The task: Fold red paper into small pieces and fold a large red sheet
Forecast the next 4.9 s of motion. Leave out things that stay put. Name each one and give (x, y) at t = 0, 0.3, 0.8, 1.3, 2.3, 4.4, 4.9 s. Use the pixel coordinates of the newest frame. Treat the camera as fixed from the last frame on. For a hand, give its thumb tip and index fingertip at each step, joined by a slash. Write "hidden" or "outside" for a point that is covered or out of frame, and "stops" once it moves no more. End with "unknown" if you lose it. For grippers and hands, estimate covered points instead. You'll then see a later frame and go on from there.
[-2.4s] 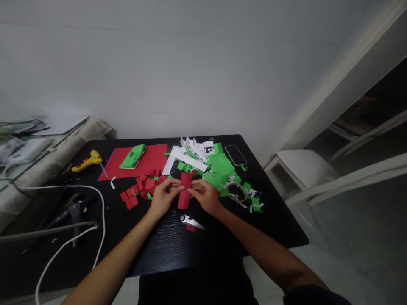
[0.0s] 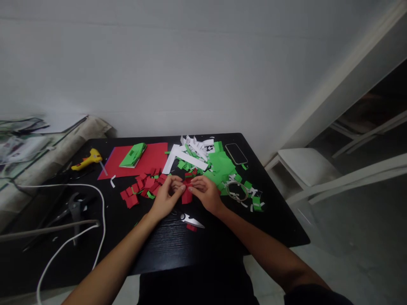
left hand: (184, 187)/(184, 182) (186, 188)/(185, 187) (188, 189)/(186, 187) stops

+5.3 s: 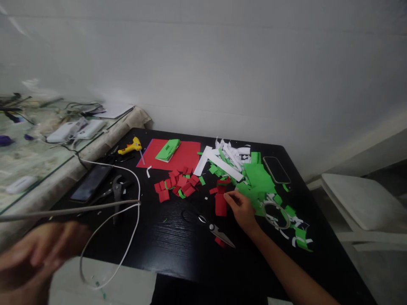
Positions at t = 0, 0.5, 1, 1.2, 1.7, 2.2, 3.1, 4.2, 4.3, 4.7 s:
right hand: (224, 193)/(223, 197) (227, 193)/(225, 196) (223, 197)/(222, 199) (223, 198)/(221, 200) (219, 202)/(218, 201) (223, 198)/(222, 199) (229, 196)/(224, 186) (224, 196)/(222, 195) (223, 198)/(222, 195) (222, 202)/(221, 198)

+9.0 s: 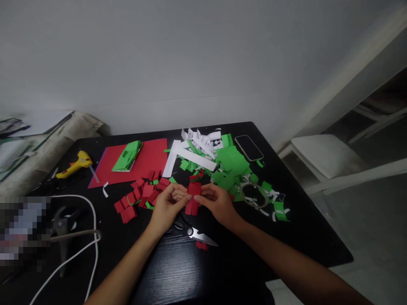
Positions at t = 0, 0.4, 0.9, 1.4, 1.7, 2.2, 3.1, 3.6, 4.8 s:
folded red paper strip: (193, 199) (194, 199) (192, 198) (193, 199) (195, 199) (195, 198) (196, 200) (196, 198) (196, 191)

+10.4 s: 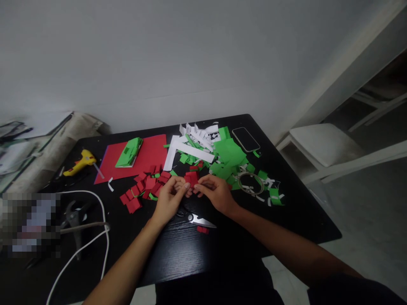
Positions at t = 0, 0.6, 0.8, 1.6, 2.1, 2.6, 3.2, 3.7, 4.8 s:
folded red paper strip: (191, 180) (192, 181) (192, 181) (193, 187) (194, 189) (194, 190) (195, 194) (195, 190) (194, 194)

